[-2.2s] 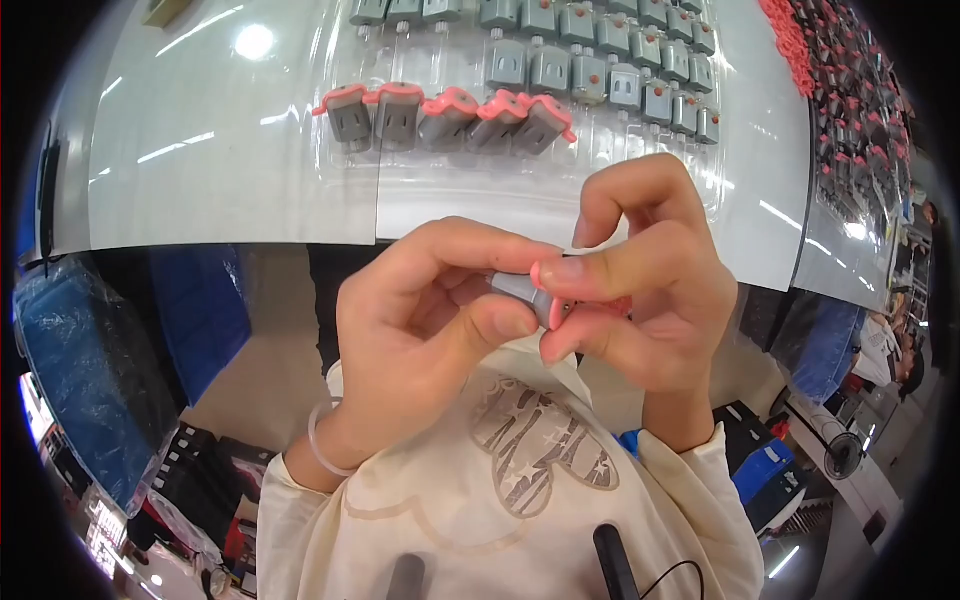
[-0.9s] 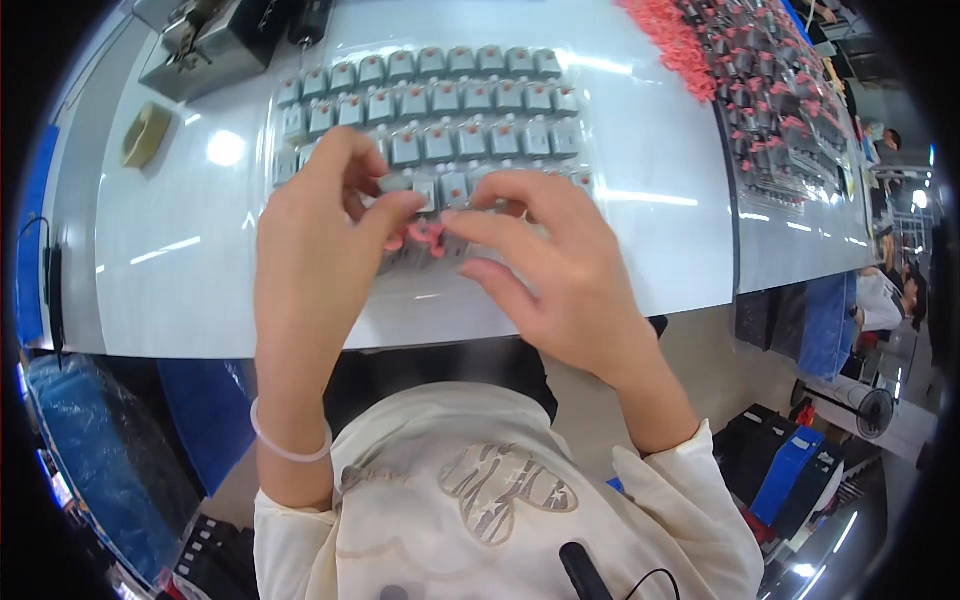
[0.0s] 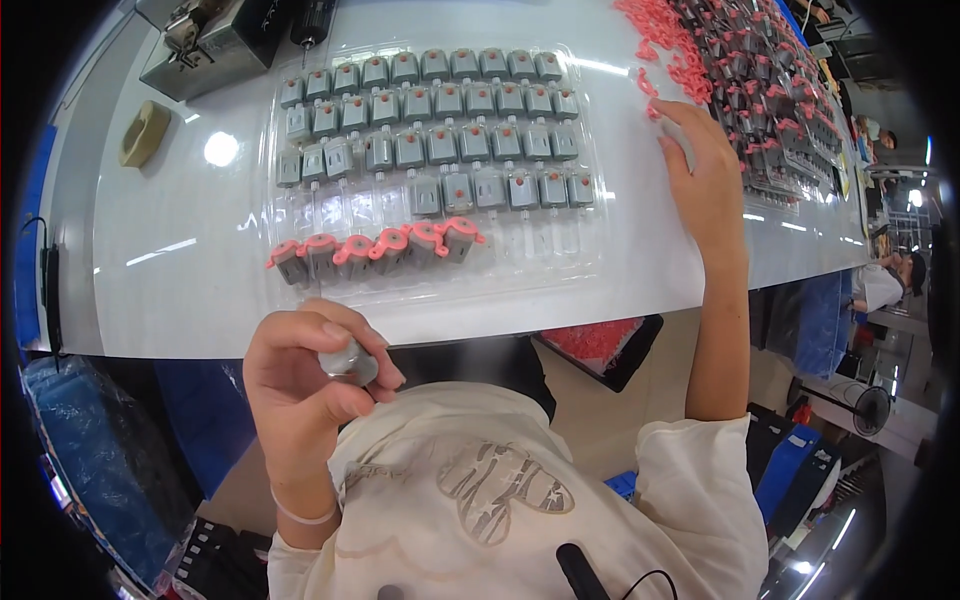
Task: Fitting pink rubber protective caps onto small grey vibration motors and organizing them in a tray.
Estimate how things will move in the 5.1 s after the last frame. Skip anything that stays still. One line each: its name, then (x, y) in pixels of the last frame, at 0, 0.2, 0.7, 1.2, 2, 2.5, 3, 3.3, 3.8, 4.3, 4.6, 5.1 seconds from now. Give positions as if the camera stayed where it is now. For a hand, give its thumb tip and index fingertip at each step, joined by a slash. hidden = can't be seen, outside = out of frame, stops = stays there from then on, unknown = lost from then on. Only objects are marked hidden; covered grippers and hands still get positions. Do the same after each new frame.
grey vibration motor: (348, 361) (354, 373) (415, 382) (460, 380) (448, 392) (448, 388) (448, 393) (453, 418) (456, 397) (505, 227) (484, 232) (481, 239)
pink rubber cap: (654, 111) (656, 108) (653, 173) (477, 403) (460, 385) (468, 380) (462, 382) (462, 410) (474, 397) (483, 230) (470, 250) (468, 248)
left hand: (372, 424)/(334, 329) (397, 419)/(355, 343) (417, 412)/(419, 344) (452, 403)/(459, 353) (471, 415)/(438, 361) (467, 412)/(439, 364) (467, 421)/(438, 370) (457, 447)/(441, 396) (486, 428)/(433, 327) (410, 207)/(413, 186) (429, 197)/(425, 178) (446, 196)/(410, 174)
right hand: (674, 139)/(664, 107) (671, 127)/(667, 103) (672, 170)/(663, 152) (494, 416)/(478, 395) (471, 427)/(455, 360) (473, 398)/(466, 358) (469, 418)/(468, 366) (478, 457)/(467, 399) (473, 436)/(475, 385) (527, 236)/(520, 211) (519, 252)/(493, 216) (488, 252)/(478, 225)

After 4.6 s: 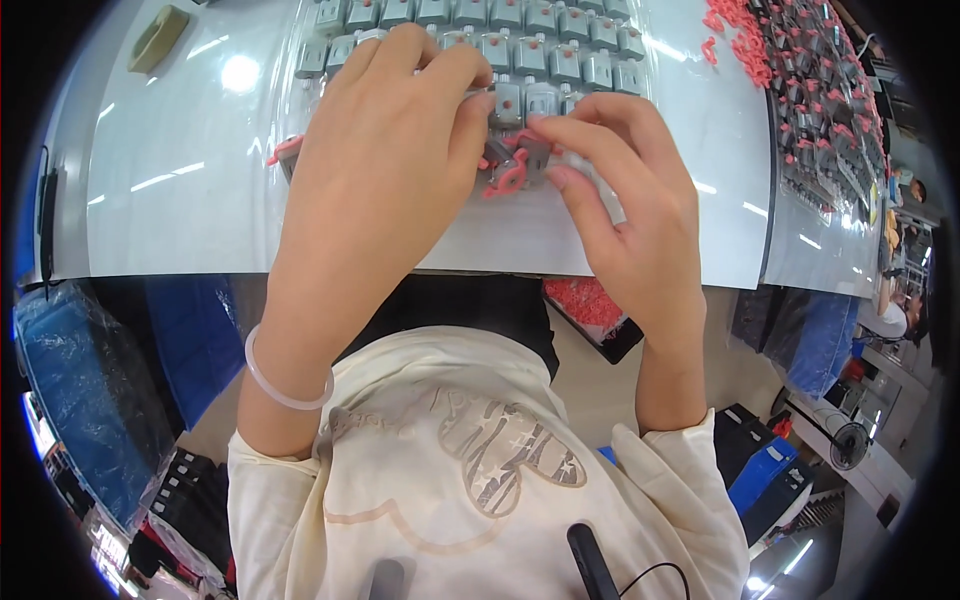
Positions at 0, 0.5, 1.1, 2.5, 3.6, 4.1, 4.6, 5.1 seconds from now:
pink rubber cap: (513, 168) (511, 165) (504, 146) hidden hidden hidden (538, 138) (538, 138)
grey vibration motor: hidden hidden hidden hidden (485, 180) (486, 189) (411, 322) (428, 315)
pink rubber cap: hidden hidden hidden hidden hidden hidden (707, 57) (680, 149)
left hand: (477, 98)/(475, 78) (496, 103)/(458, 73) (495, 95)/(471, 72) (489, 96)/(459, 66) (475, 197)/(488, 151) (483, 206)/(495, 155) (451, 400)/(436, 298) (447, 356)/(450, 277)
right hand: (568, 181)/(548, 132) (532, 175)/(529, 139) (530, 155)/(530, 128) (530, 178)/(536, 134) (541, 180)/(537, 140) (545, 171)/(551, 144) (719, 66)/(718, 49) (723, 170)/(699, 131)

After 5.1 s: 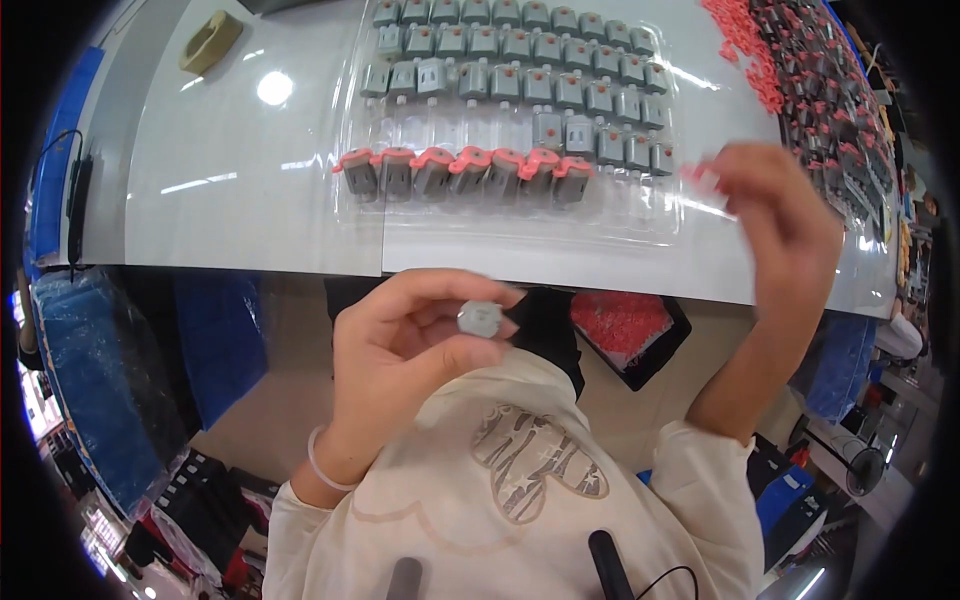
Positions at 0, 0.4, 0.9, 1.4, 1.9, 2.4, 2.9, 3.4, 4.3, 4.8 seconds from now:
grey vibration motor: (480, 318) (500, 332) (490, 332) (503, 335) (591, 342) (644, 249) (610, 188) stops
pink rubber cap: (699, 175) (513, 325) (505, 320) (528, 335) (605, 343) (669, 248) (615, 171) stops
pink rubber cap: hidden hidden hidden hidden hidden hidden hidden (735, 55) (738, 69) (734, 78)
left hand: (495, 357)/(501, 285) (507, 349)/(508, 286) (512, 360)/(496, 272) (537, 372)/(491, 320) (590, 376)/(546, 321) (584, 240)/(574, 189) (551, 123)/(552, 108) (569, 136)/(553, 123) (550, 119)/(563, 83) (569, 141)/(547, 112)
right hand: (736, 193)/(715, 160) (540, 347)/(530, 320) (526, 369)/(509, 328) (541, 352)/(537, 325) (601, 386)/(614, 339) (640, 293)/(655, 215) (620, 200)/(629, 175) (747, 69)/(747, 53) (741, 77)/(738, 63) (737, 86)/(732, 72)

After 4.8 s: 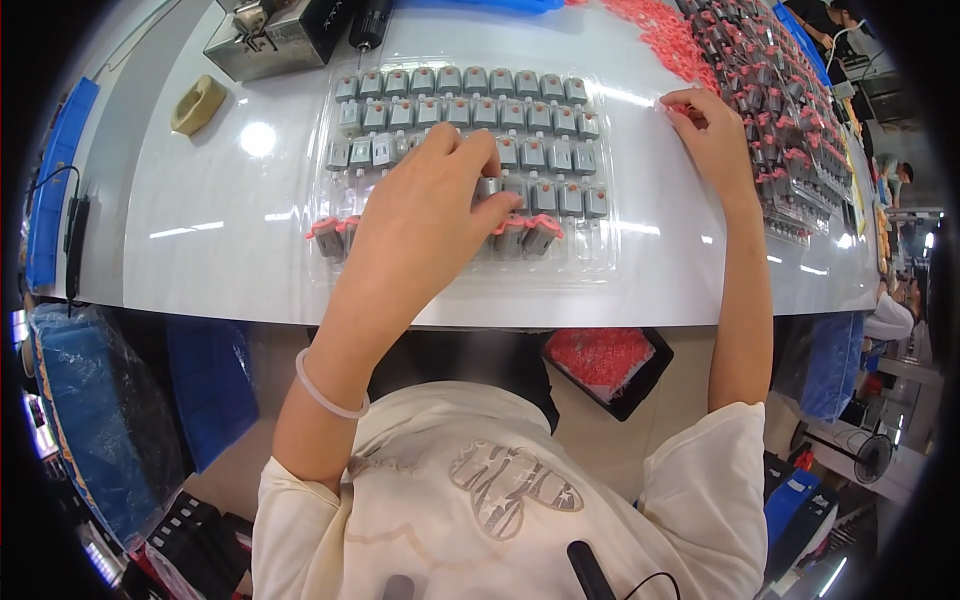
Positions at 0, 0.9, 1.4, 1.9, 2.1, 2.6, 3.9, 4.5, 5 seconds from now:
grey vibration motor: (489, 189) (465, 176) (462, 328) (481, 343) (481, 354) (479, 347) (472, 340) (464, 348) (460, 354)
pink rubber cap: (672, 106) (679, 116) (685, 124) (482, 327) (489, 341) (480, 352) (477, 340) (461, 347) (465, 354)
left hand: (502, 198)/(482, 175) (448, 184)/(470, 151) (461, 360)/(472, 299) (490, 369)/(481, 310) (494, 384)/(469, 312) (486, 372)/(477, 322) (492, 362)/(478, 319) (495, 368)/(473, 325) (495, 371)/(464, 321)
right hand: (676, 114)/(670, 101) (665, 132)/(663, 114) (692, 149)/(693, 120) (501, 369)/(510, 326) (506, 382)/(513, 330) (510, 362)/(517, 336) (511, 372)/(503, 347) (510, 363)/(506, 337) (509, 364)/(495, 335)

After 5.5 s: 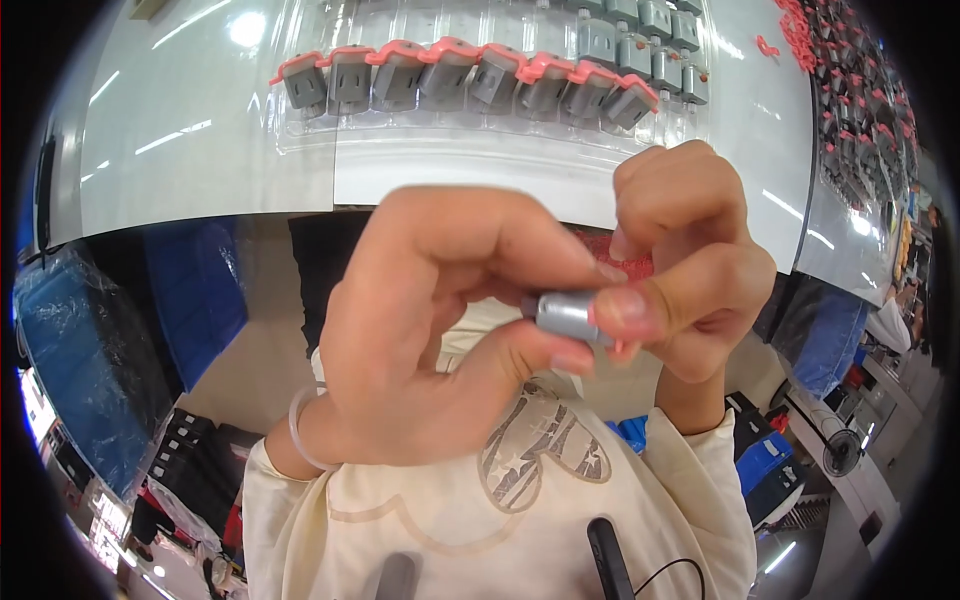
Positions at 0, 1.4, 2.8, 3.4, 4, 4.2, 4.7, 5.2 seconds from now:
grey vibration motor: (569, 315) (640, 119) (645, 129) stops
pink rubber cap: (609, 324) (648, 100) (656, 115) stops
grey vibration motor: (595, 39) (620, 45) (589, 149) (560, 265) (554, 281) (527, 275) (540, 288) (553, 293)
pink rubber cap: (766, 46) (766, 46) (750, 242) (632, 264) (595, 272) (547, 271) (565, 290) (570, 330)
left hand: (608, 348)/(520, 218) (592, 23)/(609, 19) (550, 65)/(556, 52) (577, 317)/(586, 229) (540, 310)/(548, 225) (540, 311)/(544, 218) (537, 322)/(531, 241) (537, 310)/(542, 245)
right hand: (590, 341)/(607, 315) (675, 133)/(690, 113) (723, 252)/(757, 228) (632, 285)/(669, 219) (608, 289)/(616, 247) (569, 285)/(580, 257) (554, 352)/(579, 271) (594, 321)/(608, 294)

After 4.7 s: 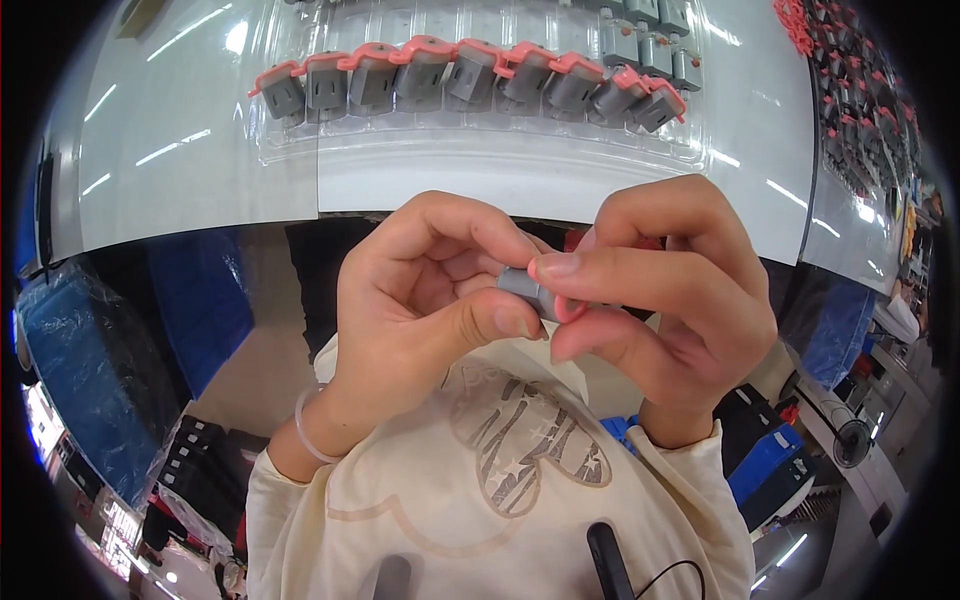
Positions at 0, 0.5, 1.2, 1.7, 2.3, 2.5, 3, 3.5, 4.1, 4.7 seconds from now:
grey vibration motor: (525, 291) (532, 300) (525, 316) (516, 318) (572, 294) (616, 263) (738, 119) (750, 111) (738, 108) (725, 106)
pink rubber cap: (552, 292) (548, 339) (554, 316) (543, 309) (600, 301) (655, 266) (749, 109) (752, 95) (744, 93) (737, 91)
grey vibration motor: (619, 42) (619, 42) (619, 42) (619, 42) (619, 42) (619, 42) (619, 42) (626, 46) outside (400, 202)
left hand: (523, 327)/(516, 242) (524, 314)/(528, 246) (531, 335)/(532, 275) (548, 341)/(513, 270) (593, 337)/(496, 279) (610, 318)/(529, 236) (570, 14)/(619, 2) (646, 46)/(620, 15) outside (372, 199)/(406, 131)
right hand: (544, 357)/(565, 273) (586, 323)/(596, 296) (568, 359)/(598, 333) (555, 361)/(592, 292) (586, 358)/(617, 302) (610, 323)/(650, 239) (723, 137)/(723, 102) (708, 124)/(715, 103) (723, 133)/(736, 100) outside

